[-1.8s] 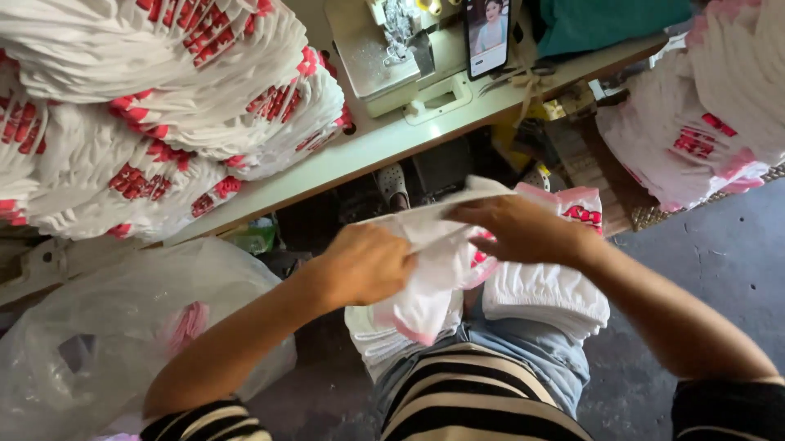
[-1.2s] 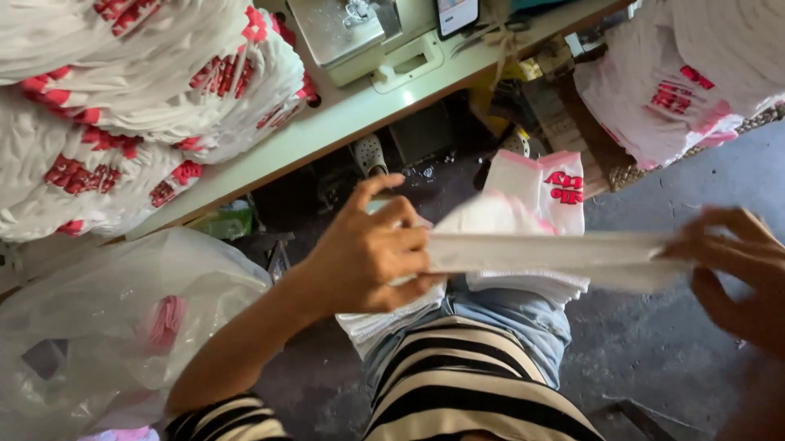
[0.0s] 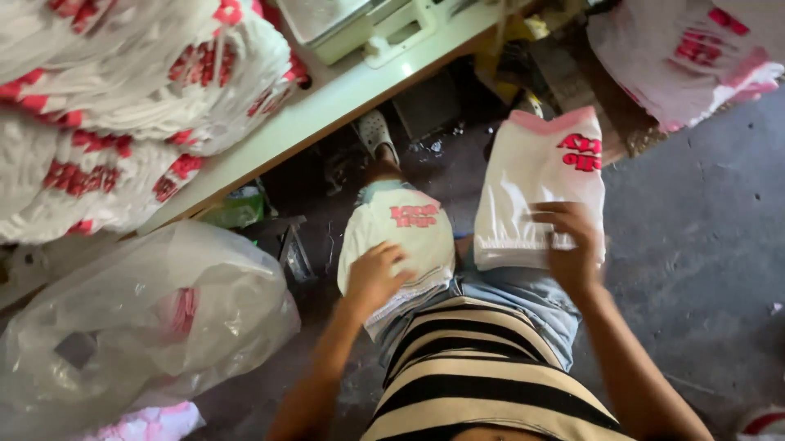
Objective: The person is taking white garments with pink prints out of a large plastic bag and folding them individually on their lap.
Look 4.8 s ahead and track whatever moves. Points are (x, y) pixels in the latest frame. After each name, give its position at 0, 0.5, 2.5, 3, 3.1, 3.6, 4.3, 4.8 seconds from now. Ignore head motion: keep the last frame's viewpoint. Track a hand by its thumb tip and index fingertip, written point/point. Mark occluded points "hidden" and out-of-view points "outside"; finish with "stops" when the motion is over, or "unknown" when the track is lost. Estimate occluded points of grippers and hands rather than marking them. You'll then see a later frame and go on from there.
white shorts with pink print: (542, 190) (547, 169) (547, 169) (547, 169) (547, 169) (547, 169) hidden hidden
white shorts with pink print: (399, 239) (388, 240) (433, 239) (618, 277) (618, 283) (646, 138) (523, 184) (523, 184)
left hand: (415, 278)/(406, 268) (383, 290)/(380, 287) (415, 260)/(387, 257) (461, 264)/(469, 257) (498, 232)/(512, 226) (524, 204)/(535, 198) (391, 298)/(386, 290) (385, 302)/(381, 297)
right hand: (550, 241)/(526, 223) (398, 282)/(396, 279) (512, 206)/(510, 224) unknown

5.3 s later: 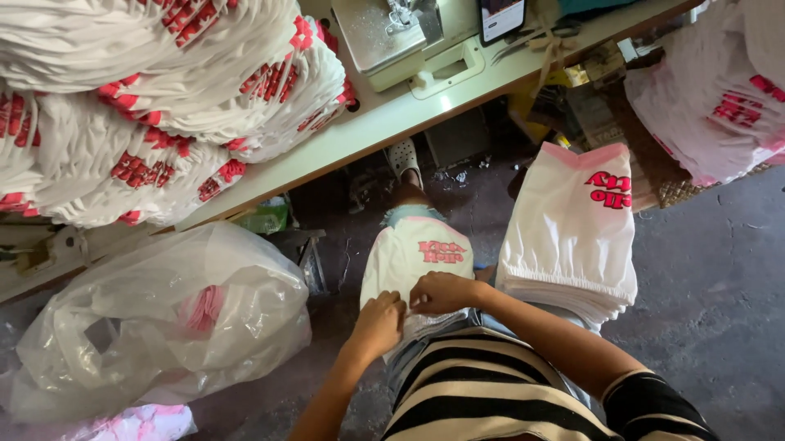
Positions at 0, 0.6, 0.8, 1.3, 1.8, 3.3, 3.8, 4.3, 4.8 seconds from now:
white shorts with pink print: (417, 266) (414, 268) (407, 252) (444, 324) (439, 218) (699, 174) (584, 212) (582, 207) (591, 218)
left hand: (406, 317)/(402, 317) (406, 305)/(391, 298) (377, 264)/(367, 246) (368, 231)/(397, 235) (383, 243)/(364, 246) (593, 225)/(599, 211) (517, 284)/(523, 279) (549, 283)/(553, 278) (614, 286)/(618, 287)
right hand: (418, 310)/(412, 309) (411, 291)/(409, 286) (413, 260)/(405, 242) (493, 237)/(475, 211) (489, 221)/(480, 186) unknown

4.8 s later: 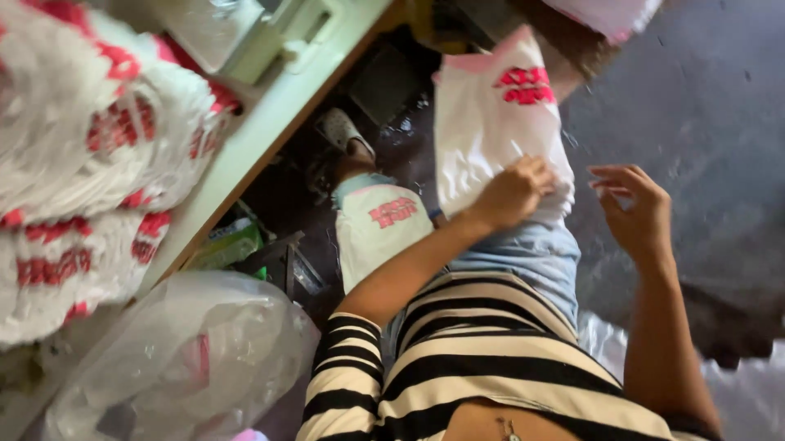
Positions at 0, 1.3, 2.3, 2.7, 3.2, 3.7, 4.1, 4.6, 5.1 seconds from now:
left hand: (545, 188)/(549, 188) (568, 182)/(581, 160) (574, 189)/(577, 175) (572, 195)/(577, 182) (575, 200)/(586, 155) (572, 189)/(579, 152) (566, 181)/(575, 177) (570, 187)/(578, 175) (572, 204)/(579, 182)
right hand: (607, 190)/(590, 174) (600, 207)/(578, 177) (594, 215)/(578, 189) (598, 221)/(577, 201) (603, 219)/(587, 192) (604, 207)/(578, 183) (610, 211)/(583, 188) (605, 212)/(583, 191) (603, 219)/(576, 194)

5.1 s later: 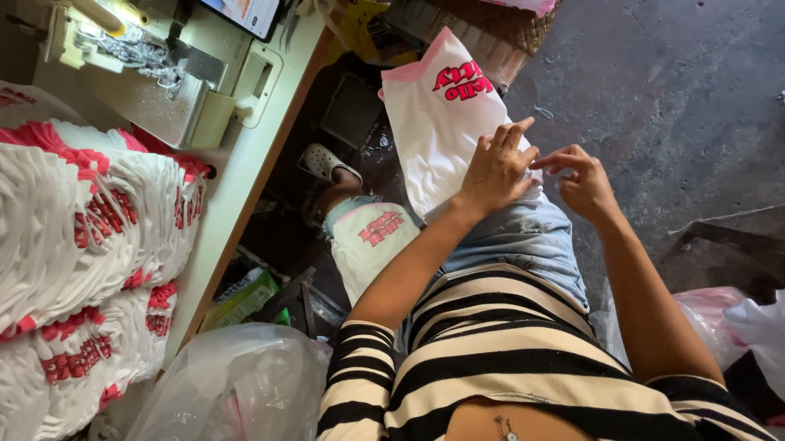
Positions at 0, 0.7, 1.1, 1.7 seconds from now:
left hand: (535, 178)/(533, 156) (535, 173)/(537, 168) stops
right hand: (569, 184)/(536, 168) (571, 188)/(545, 177) stops

